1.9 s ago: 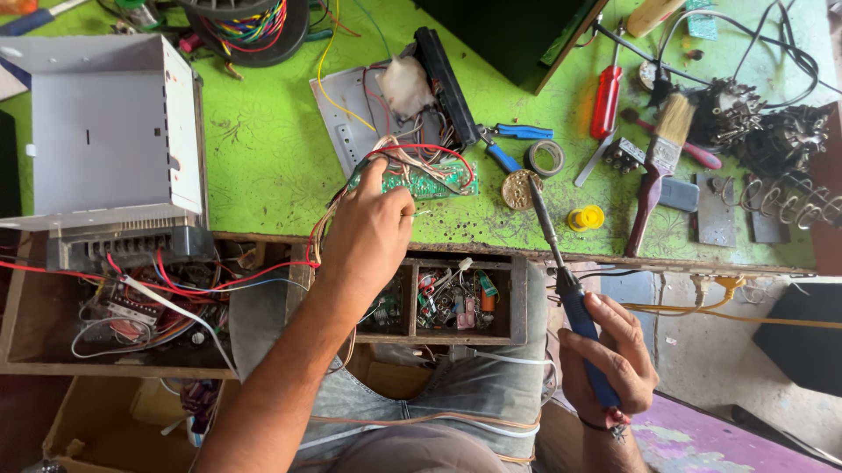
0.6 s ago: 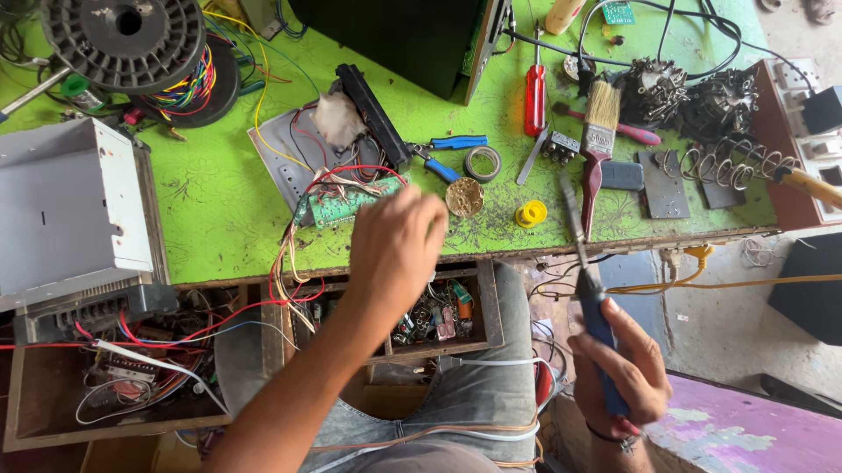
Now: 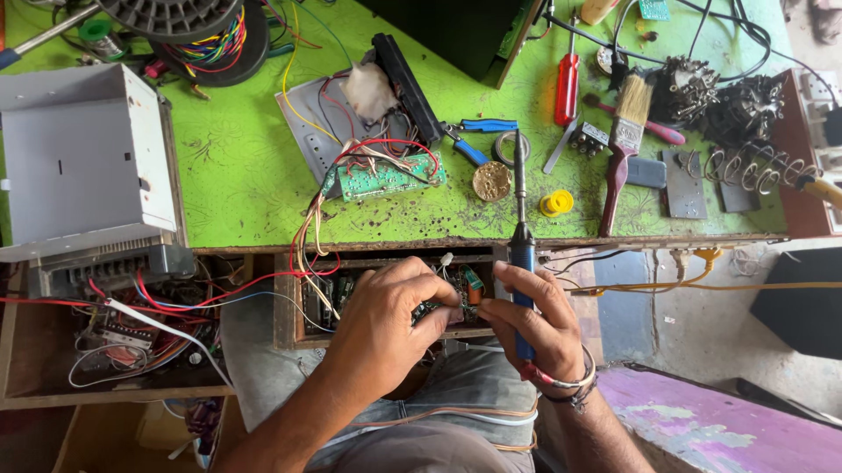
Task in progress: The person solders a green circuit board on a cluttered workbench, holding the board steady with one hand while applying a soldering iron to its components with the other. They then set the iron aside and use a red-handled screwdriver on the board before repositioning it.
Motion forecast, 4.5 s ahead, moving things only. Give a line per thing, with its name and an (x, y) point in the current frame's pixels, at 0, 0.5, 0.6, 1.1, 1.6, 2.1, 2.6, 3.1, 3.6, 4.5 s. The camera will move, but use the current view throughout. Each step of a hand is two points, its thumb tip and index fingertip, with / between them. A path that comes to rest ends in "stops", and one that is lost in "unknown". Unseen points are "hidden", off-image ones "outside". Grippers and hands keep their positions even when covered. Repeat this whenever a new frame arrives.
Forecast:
blue-handled soldering iron: (522, 250) (589, 267) (599, 279) (559, 287) (495, 282) (486, 284) (489, 279) (483, 284) (479, 282) (476, 286)
green circuit board with wires: (389, 176) (403, 172) (407, 171) (407, 178) (398, 185) stops
left hand: (456, 319)/(450, 304) (398, 193)/(391, 187) (391, 186)/(382, 182) (393, 188)/(386, 182) (398, 216)/(390, 213) (398, 219)/(389, 219) stops
right hand: (480, 316)/(487, 302) (567, 311)/(572, 311) (584, 320)/(596, 322) (557, 328)/(576, 320) (505, 319)/(513, 304) (499, 323)/(506, 310) (499, 317)/(512, 301) (489, 322)/(500, 306) (485, 320)/(496, 304) (480, 325)/(493, 307)

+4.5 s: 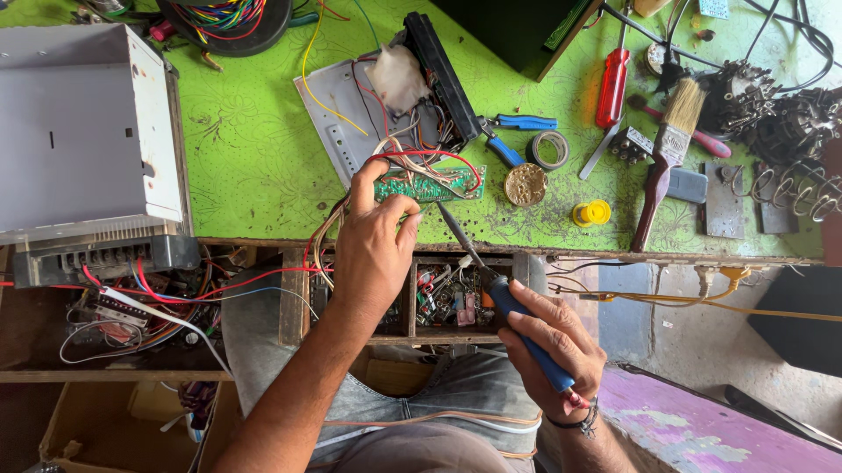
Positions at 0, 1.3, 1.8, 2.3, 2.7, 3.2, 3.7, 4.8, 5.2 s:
blue-handled soldering iron: (497, 289) (497, 291) (498, 289) (497, 290) (497, 290) (496, 288) (495, 285) (517, 265) (521, 263)
left hand: (419, 216)/(410, 212) (418, 217)/(410, 213) (420, 214)/(411, 208) (419, 215)/(408, 211) (419, 215)/(410, 210) (419, 217)/(410, 211) (418, 217)/(409, 211) (421, 202)/(412, 199) (425, 201)/(416, 198)
right hand: (498, 330)/(514, 313) (491, 328)/(510, 313) (499, 324)/(517, 306) (498, 327)/(514, 310) (495, 327)/(513, 310) (491, 328)/(509, 309) (493, 325)/(510, 306) (523, 302)/(538, 282) (530, 300)/(545, 281)

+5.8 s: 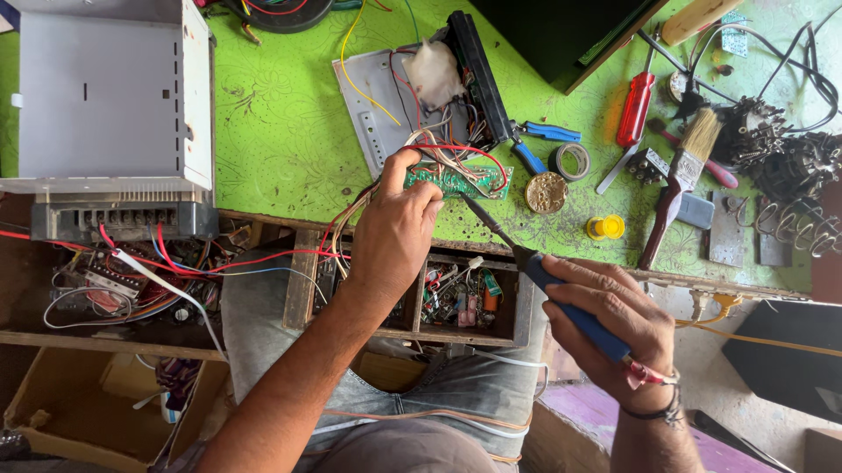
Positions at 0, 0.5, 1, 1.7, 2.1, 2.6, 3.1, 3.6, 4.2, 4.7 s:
blue-handled soldering iron: (533, 264) (533, 263) (531, 263) (527, 263) (528, 264) (525, 260) (525, 293) (522, 289) (519, 284) (509, 284)
right hand: (545, 308)/(554, 287) (555, 316)/(552, 291) (548, 314)/(548, 292) (545, 312)/(545, 294) (543, 310)/(543, 294) (538, 307)/(538, 289) (526, 327)/(540, 310) unknown

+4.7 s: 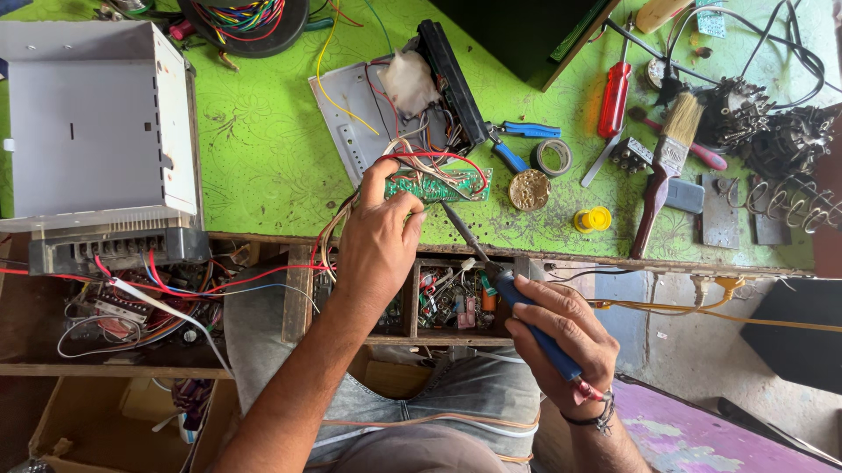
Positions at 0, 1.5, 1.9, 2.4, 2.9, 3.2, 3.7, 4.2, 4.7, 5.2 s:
blue-handled soldering iron: (504, 284) (563, 288) (561, 321) (535, 312) (505, 297) (506, 295) (507, 293) (509, 289) (501, 288) (498, 290)
left hand: (425, 215)/(413, 212) (291, 301)/(282, 293) (410, 201)/(402, 194) (418, 213)/(409, 211) stops
right hand: (507, 323)/(522, 305) (580, 320)/(595, 306) (576, 350)/(589, 339) (551, 352)/(566, 339) (515, 335)/(528, 320) (512, 331)/(524, 316) (511, 328)/(526, 311) (510, 322)/(527, 304) (509, 324)/(523, 307) (503, 327)/(519, 310)

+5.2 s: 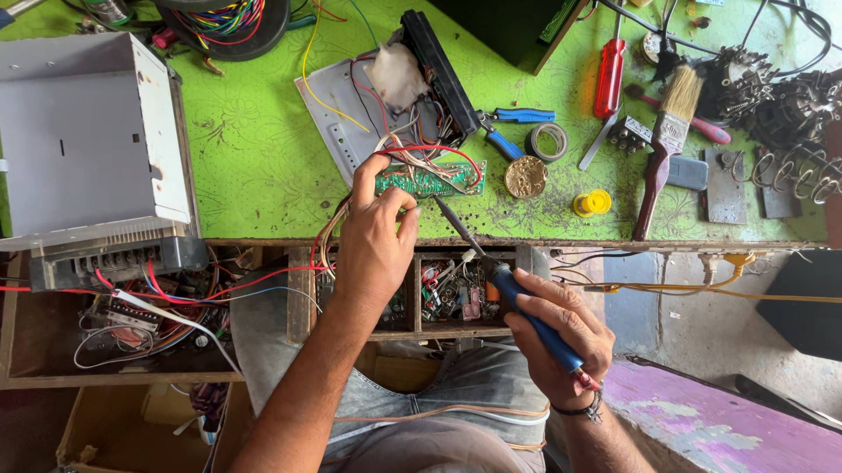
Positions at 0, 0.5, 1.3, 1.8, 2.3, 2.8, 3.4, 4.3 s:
blue-handled soldering iron: (500, 277) (499, 280) (496, 278) (495, 276) (496, 278) (499, 277) (504, 277) (527, 272)
right hand: (507, 314)/(523, 297) (504, 316)/(515, 298) (502, 316)/(516, 299) (499, 315)/(512, 295) (506, 313)/(515, 297) (503, 312)/(513, 295) (510, 311)/(522, 294) (538, 306)/(552, 287)

